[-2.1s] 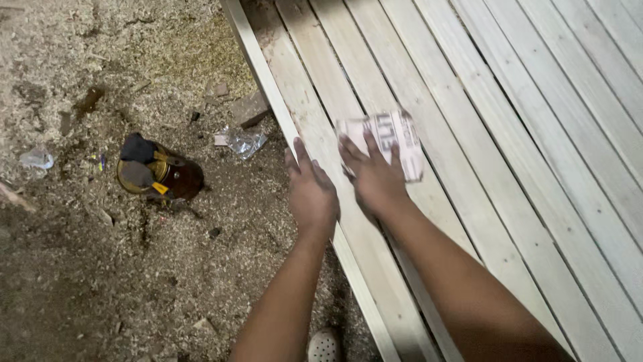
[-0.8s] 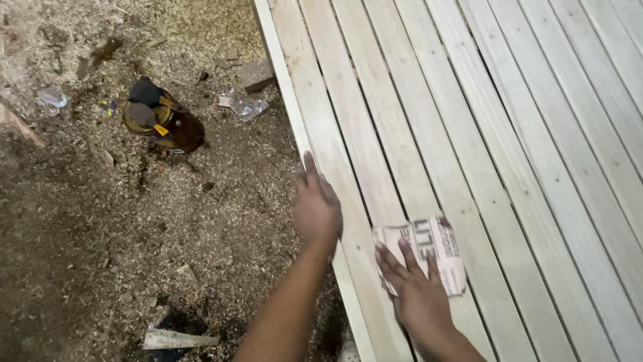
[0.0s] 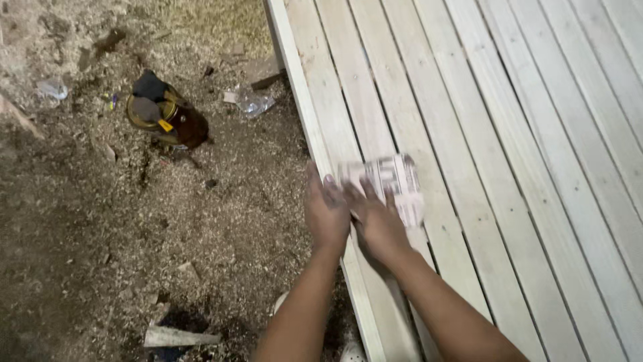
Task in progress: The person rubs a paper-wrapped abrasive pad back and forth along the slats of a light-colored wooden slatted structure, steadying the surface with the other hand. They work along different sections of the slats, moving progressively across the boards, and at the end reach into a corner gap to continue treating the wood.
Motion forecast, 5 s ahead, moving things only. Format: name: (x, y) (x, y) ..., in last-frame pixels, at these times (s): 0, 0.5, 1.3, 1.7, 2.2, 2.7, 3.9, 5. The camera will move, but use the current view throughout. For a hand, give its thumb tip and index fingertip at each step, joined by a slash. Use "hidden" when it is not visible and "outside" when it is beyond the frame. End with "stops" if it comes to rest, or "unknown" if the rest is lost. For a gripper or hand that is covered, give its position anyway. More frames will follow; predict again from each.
printed sandpaper sheet: (383, 192) (386, 191) (402, 233) (395, 200) (399, 205) (382, 176) (391, 231) (362, 214)
left hand: (329, 176)/(307, 156) (329, 179)/(310, 162) (317, 140)/(306, 139) (308, 110)/(304, 119) (309, 110)/(301, 119) (311, 116)/(304, 125) (309, 119)/(305, 127) (388, 230)/(367, 192)
right hand: (363, 224)/(346, 202) (370, 221)/(345, 194) (387, 258)/(355, 221) (382, 217)/(348, 185) (383, 216)/(356, 186) (364, 191)/(341, 166) (379, 265)/(352, 241) (431, 178)/(445, 153)

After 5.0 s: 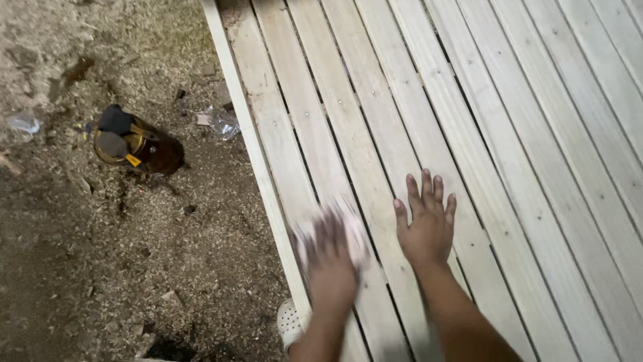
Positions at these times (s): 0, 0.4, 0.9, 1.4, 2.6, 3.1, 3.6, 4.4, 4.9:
printed sandpaper sheet: (331, 241) (335, 249) (320, 204) (294, 140) (354, 278) (346, 265) (367, 260) (343, 185) (341, 176)
left hand: (358, 257)/(335, 218) (352, 253)/(340, 215) (340, 212)/(320, 178) (324, 150)/(309, 125) (363, 278)/(371, 243) (358, 277)/(361, 238) (388, 267)/(379, 226) (380, 213)/(379, 173) (390, 180)/(365, 151)
right hand: (397, 203)/(411, 176) (397, 205)/(409, 177) (399, 205)/(411, 177) (400, 206)/(412, 180) (400, 205)/(412, 177) (398, 206)/(408, 176) (424, 248)/(424, 217) (424, 253)/(422, 222) (419, 229)/(427, 201)

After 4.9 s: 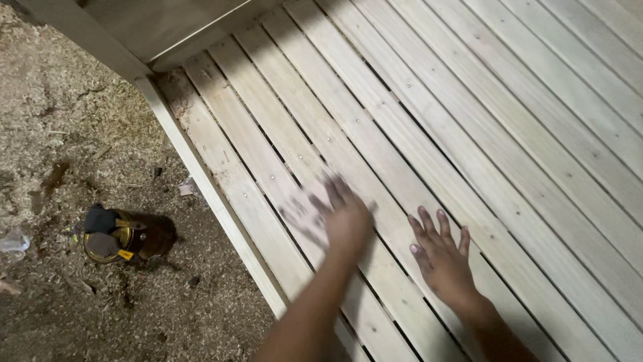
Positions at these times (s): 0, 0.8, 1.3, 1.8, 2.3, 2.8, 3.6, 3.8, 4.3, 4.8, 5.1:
printed sandpaper sheet: (325, 214) (324, 225) (326, 230) (331, 242) (285, 171) (295, 202) (303, 235) (276, 183) (282, 184) (277, 167) (309, 238)
left hand: (371, 206)/(341, 185) (370, 212)/(340, 196) (363, 222)/(341, 199) (382, 245)/(350, 216) (338, 169)/(309, 156) (342, 216)/(313, 186) (339, 225)/(315, 196) (315, 177)/(288, 159) (321, 189)/(314, 165) (312, 171)/(304, 155) (341, 240)/(345, 221)
right hand: (413, 245)/(412, 216) (390, 219)/(386, 189) (390, 224)/(383, 194) (395, 214)/(383, 196) (390, 230)/(386, 203) (387, 232)/(384, 201) (376, 230)/(377, 198) stops

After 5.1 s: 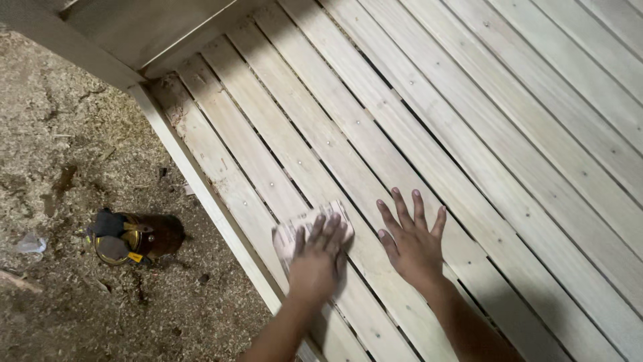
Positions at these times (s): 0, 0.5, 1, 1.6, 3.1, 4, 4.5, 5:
printed sandpaper sheet: (312, 239) (342, 264) (351, 285) (316, 248) (333, 232) (313, 232) (327, 222) (328, 203)
left hand: (345, 240)/(349, 220) (358, 276)/(370, 251) (381, 284)/(376, 246) (369, 266)/(366, 241) (384, 239)/(355, 214) (346, 233)/(332, 201) (360, 223)/(349, 188) (365, 199)/(346, 169)
right hand: (381, 232)/(380, 201) (385, 228)/(379, 199) (395, 234)/(383, 205) (411, 263)/(396, 234) (423, 266)/(411, 236) (394, 215)/(390, 189) (398, 211)/(405, 182) (395, 214)/(402, 185)

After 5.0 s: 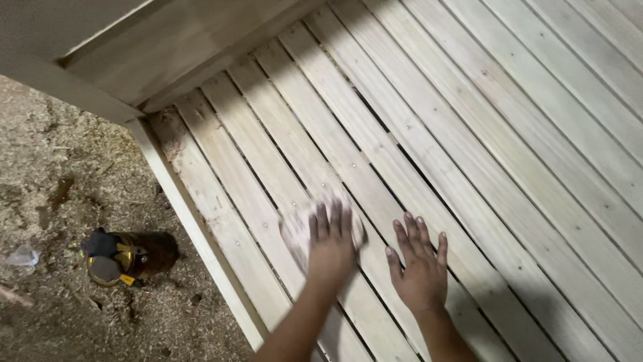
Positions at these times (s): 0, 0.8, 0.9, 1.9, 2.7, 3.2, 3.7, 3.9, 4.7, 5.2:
printed sandpaper sheet: (321, 234) (326, 230) (329, 226) (372, 284) (326, 212) (339, 232) (352, 273) outside (374, 277) (382, 289)
left hand: (359, 231)/(342, 200) (372, 212)/(341, 186) (374, 214)/(342, 188) (420, 290)/(401, 257) (385, 216)/(352, 210) (392, 246)/(366, 220) (405, 297)/(386, 267) outside/(450, 359) (422, 305)/(412, 277) (439, 319)/(422, 286)
right hand: (389, 250)/(397, 220) (389, 251)/(393, 223) (390, 251)/(393, 223) (434, 265)/(432, 239) (449, 285)/(443, 259) (465, 277)/(460, 252) (479, 310)/(473, 284) (492, 325)/(484, 299) (503, 341)/(486, 315) (508, 344)/(488, 320)

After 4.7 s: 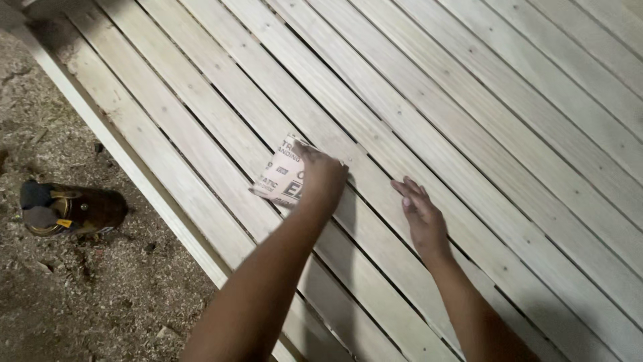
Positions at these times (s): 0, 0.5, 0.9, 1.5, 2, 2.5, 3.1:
printed sandpaper sheet: (295, 173) (304, 184) (329, 208) (254, 132) (267, 152) (245, 157) (217, 138)
left hand: (341, 190)/(331, 170) (358, 202)/(341, 176) (355, 216)/(355, 196) (304, 150)/(300, 134) (314, 174)/(314, 155) (290, 177)/(288, 153) (261, 141)/(252, 116)
right hand: (403, 196)/(393, 183) (407, 197)/(395, 187) (407, 204)/(398, 190) (370, 177)/(362, 160) (373, 198)/(369, 171) (381, 204)/(381, 177) (385, 211)/(388, 180)

